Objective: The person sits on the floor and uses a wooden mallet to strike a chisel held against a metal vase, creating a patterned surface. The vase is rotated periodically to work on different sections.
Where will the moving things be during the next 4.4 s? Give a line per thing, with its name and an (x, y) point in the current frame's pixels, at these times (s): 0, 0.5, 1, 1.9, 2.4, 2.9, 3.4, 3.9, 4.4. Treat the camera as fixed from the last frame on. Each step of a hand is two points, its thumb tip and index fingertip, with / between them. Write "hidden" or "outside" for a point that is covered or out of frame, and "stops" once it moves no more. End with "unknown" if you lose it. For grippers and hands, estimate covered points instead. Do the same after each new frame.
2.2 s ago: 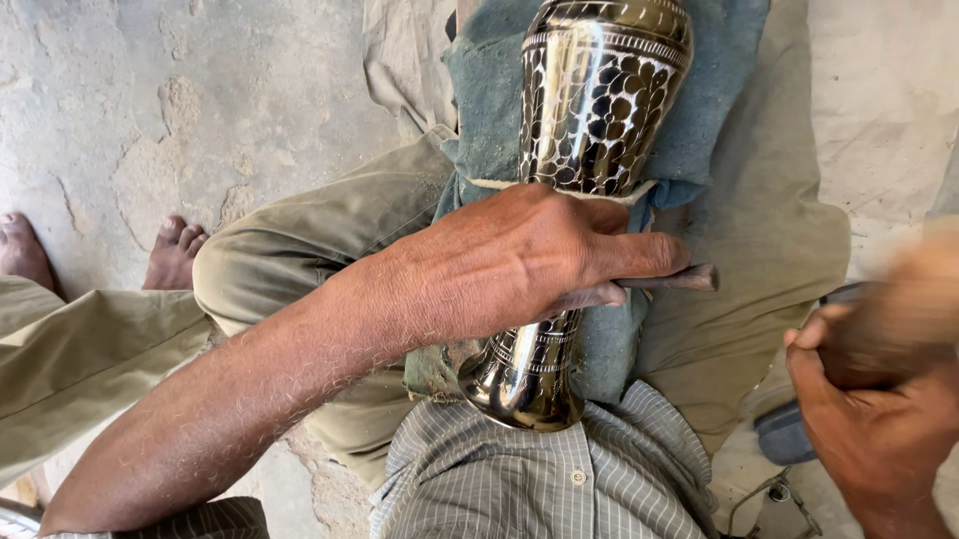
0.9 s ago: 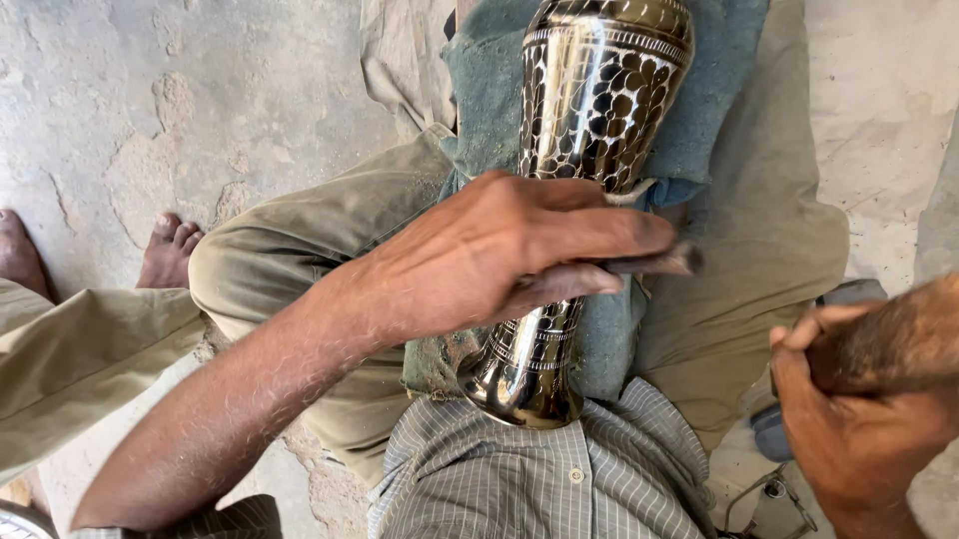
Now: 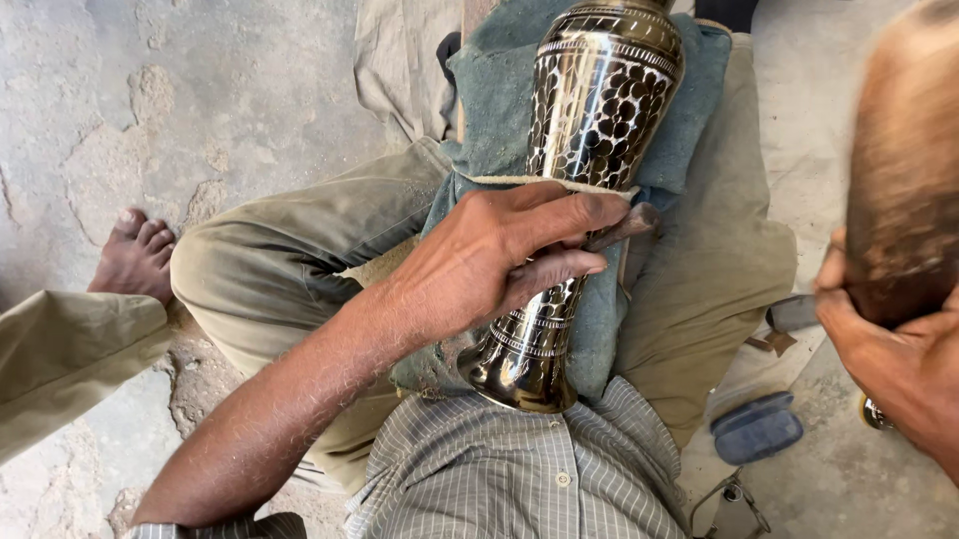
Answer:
engraved metal vase: (578, 168) (578, 168) (578, 168) (578, 168) (578, 168) (578, 168) (582, 145) stops
steel chisel: (604, 238) (607, 242) (609, 246) (611, 256) (608, 260) (609, 261) (632, 259) (651, 266) (647, 271)
wooden mallet stick: (907, 187) (800, 255) (907, 310) (925, 318) (800, 300) (920, 348) (878, 385) (850, 403) (835, 411)
left hand: (603, 269)/(630, 205) (601, 278)/(632, 211) (599, 279)/(643, 222) (596, 289)/(650, 234) (598, 291)/(655, 237) (598, 294)/(658, 247) (611, 290)/(684, 238) (627, 298)/(693, 247) (619, 287)/(685, 253)
right hand: (828, 289)/(844, 241) (814, 307)/(849, 255) (811, 311)/(835, 299) (805, 318)/(840, 292) (819, 329)/(854, 306) (823, 329)/(867, 313) (774, 372)/(809, 350) (727, 381)/(744, 379) (760, 383)/(787, 377)

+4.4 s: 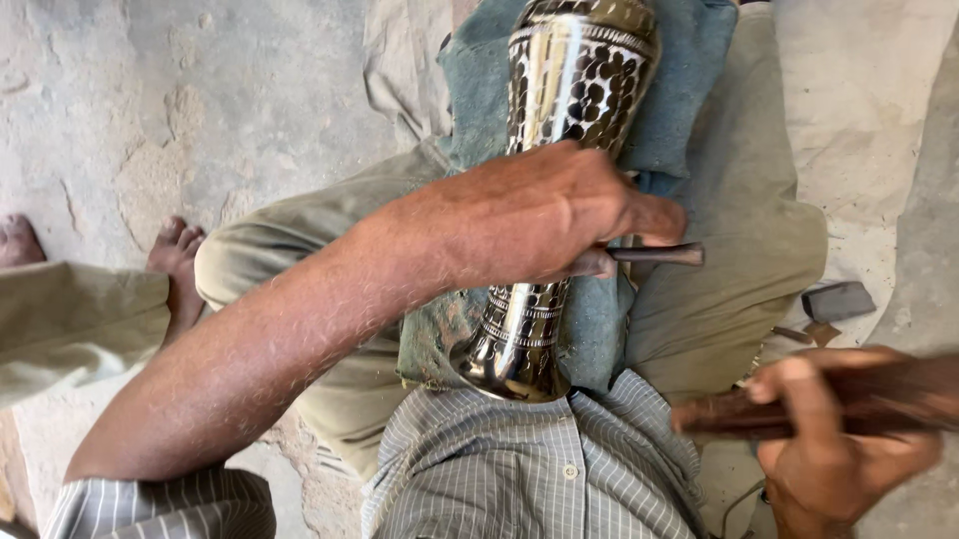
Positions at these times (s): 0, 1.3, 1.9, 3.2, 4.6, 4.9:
engraved metal vase: (565, 132) (553, 188) stops
steel chisel: (635, 255) (595, 274) (593, 276) (597, 280) (563, 275) (564, 275)
wooden mallet stick: (854, 401) (774, 247) (755, 277) (774, 285) (814, 232) (796, 249)
left hand: (607, 272)/(674, 234) (593, 304)/(605, 249) (591, 300)/(619, 246) (587, 294)/(619, 245) (565, 308)/(583, 242) (564, 310)/(586, 243)
right hand: (770, 371)/(800, 365) (807, 336)/(820, 342) (794, 332)/(802, 292) (800, 333)/(814, 308) (815, 305)/(821, 276) (811, 306)/(825, 288)

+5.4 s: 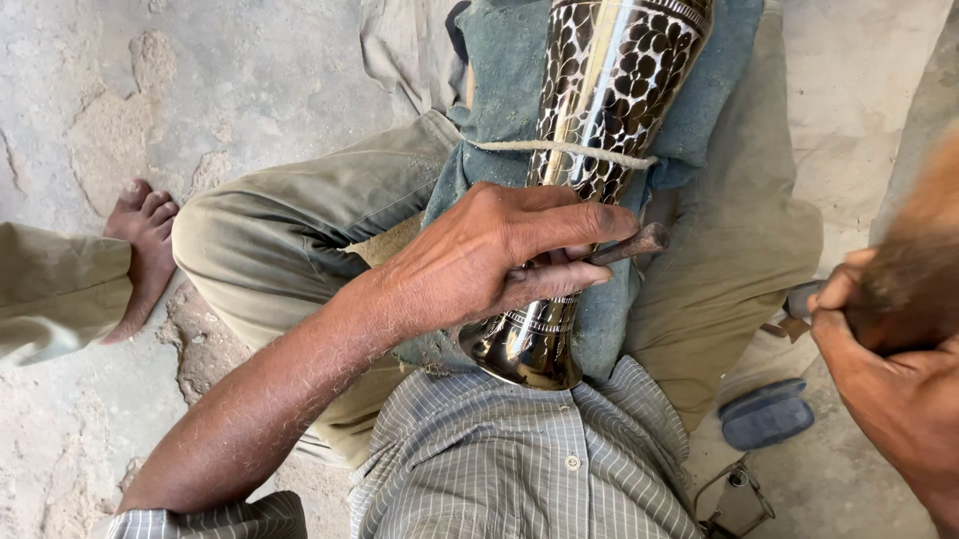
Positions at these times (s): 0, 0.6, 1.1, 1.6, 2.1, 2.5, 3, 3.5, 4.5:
steel chisel: (607, 253) (603, 257) (603, 262) (613, 271) (614, 242) (629, 266) (638, 281) (607, 230) (618, 237)
wooden mallet stick: (914, 269) (896, 252) (917, 296) (904, 316) (880, 340) (756, 264) (754, 290) (846, 271) (904, 267)
left hand: (602, 291)/(636, 224) (600, 294)/(632, 230) (596, 291)/(630, 234) (605, 300)/(644, 250) (614, 279)/(627, 229) (619, 286)/(650, 239) (626, 295)/(664, 265) (613, 270)/(605, 222) (613, 271)/(622, 216)
right hand: (829, 310)/(853, 279) (833, 312)/(856, 273) (832, 322)/(847, 296) (806, 320)/(829, 310) (807, 320)/(854, 306) (792, 321)/(806, 297) (723, 338)/(747, 330) (779, 322)/(807, 302) (837, 271)/(853, 253)

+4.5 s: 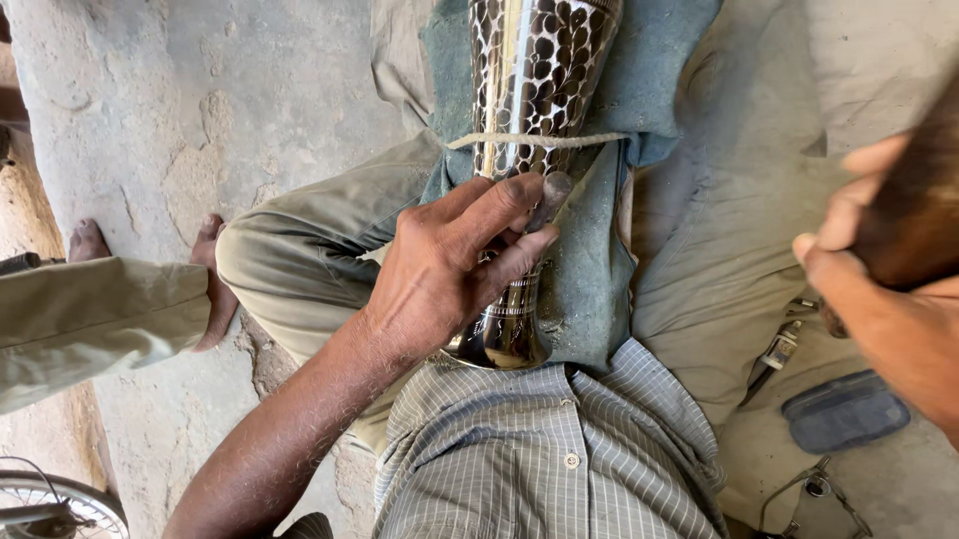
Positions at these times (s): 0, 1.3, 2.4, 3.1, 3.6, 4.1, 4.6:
steel chisel: (542, 208) (543, 216) (544, 210) (559, 219) (522, 211) (531, 216) (497, 198)
wooden mallet stick: (914, 210) (632, 158) (815, 123) (784, 177) (925, 252) (944, 236) (944, 316)
left hand: (545, 243)/(541, 186) (549, 246)/(552, 188) (550, 240)/(545, 195) (565, 250)/(567, 199) (533, 251)/(519, 205) (539, 249)/(527, 206) (528, 235)/(496, 217)
right hand: (834, 224)/(851, 201) (738, 228)/(739, 158) (772, 231)/(799, 183) (832, 282)/(833, 228) (834, 285)/(850, 303) (858, 244)/(895, 251) (881, 214)/(897, 195)

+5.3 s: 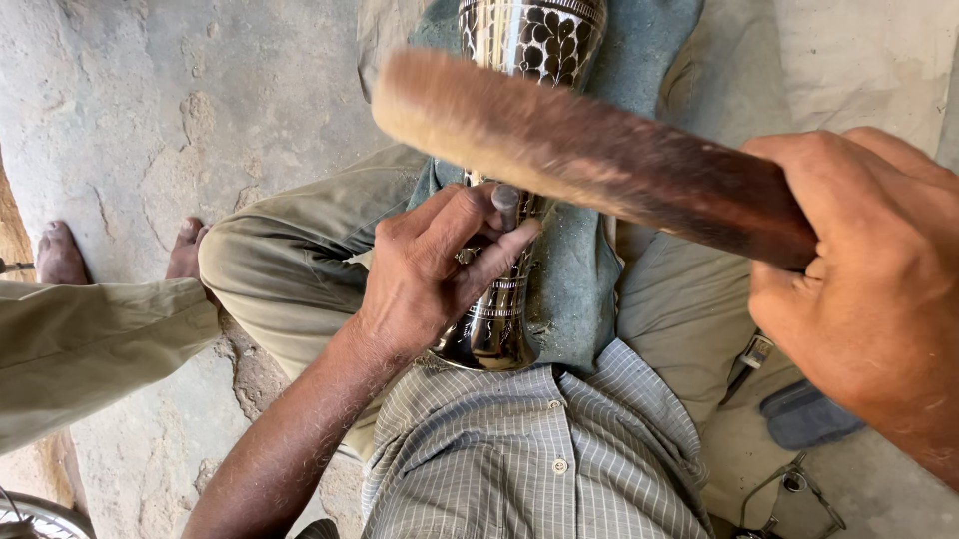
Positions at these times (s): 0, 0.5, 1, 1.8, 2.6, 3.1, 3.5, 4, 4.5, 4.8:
steel chisel: (502, 208) (510, 216) (510, 205) (516, 202) (520, 202) (516, 201) (533, 202) (483, 183) (480, 198) (492, 210)
wooden mallet stick: (607, 157) (630, 106) (647, 102) (578, 135) (721, 121) (612, 142) (743, 128) (807, 125) (590, 137) (515, 138)
left hand: (527, 239)/(492, 226) (522, 236)/(508, 204) (526, 227)/(503, 205) (525, 229)/(518, 189) (526, 231)/(513, 206) (528, 231)/(503, 210) (541, 239)/(529, 197) (515, 213)/(492, 205) (515, 223)/(479, 215) (521, 221)/(493, 209)
right hand: (776, 242)/(765, 166) (732, 225)/(751, 138) (720, 232)/(722, 168) (727, 211)/(722, 144) (734, 236)/(729, 186) (767, 233)/(754, 147) (746, 236)/(746, 176) (744, 221)/(759, 147) (765, 215)/(757, 141) (707, 229)/(718, 171)

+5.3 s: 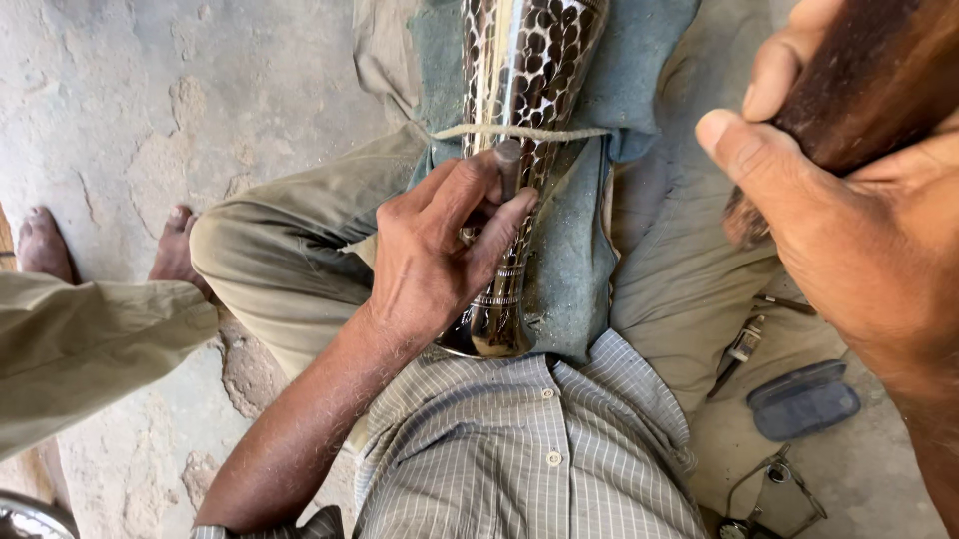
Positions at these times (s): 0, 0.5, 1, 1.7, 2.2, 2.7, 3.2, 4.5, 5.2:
engraved metal vase: (514, 135) (514, 135) (518, 138) (524, 129) (514, 113) stops
steel chisel: (508, 175) (379, 219) (397, 246) (458, 289) (511, 168) (523, 170) (536, 182) (539, 191) (547, 201)
wooden mallet stick: (862, 90) (839, 109) (604, 225) (603, 215) (815, 268) (868, 243) (812, 225) (866, 277) (823, 253)
left hand: (525, 205)/(500, 183) (425, 224)/(394, 210) (432, 256)/(416, 239) (494, 288)/(490, 258) (515, 203)/(538, 135) (530, 202)/(556, 136) (526, 211)/(558, 151) (524, 229)/(571, 167) (525, 230)/(581, 173)
right hand: (718, 130)/(755, 55) (700, 210)/(721, 190) (537, 331)/(550, 287) (552, 317)/(560, 281) (699, 304)/(735, 250) (749, 312)/(781, 286) (776, 311)/(806, 305) (729, 312)/(762, 292) (719, 321)/(758, 298)

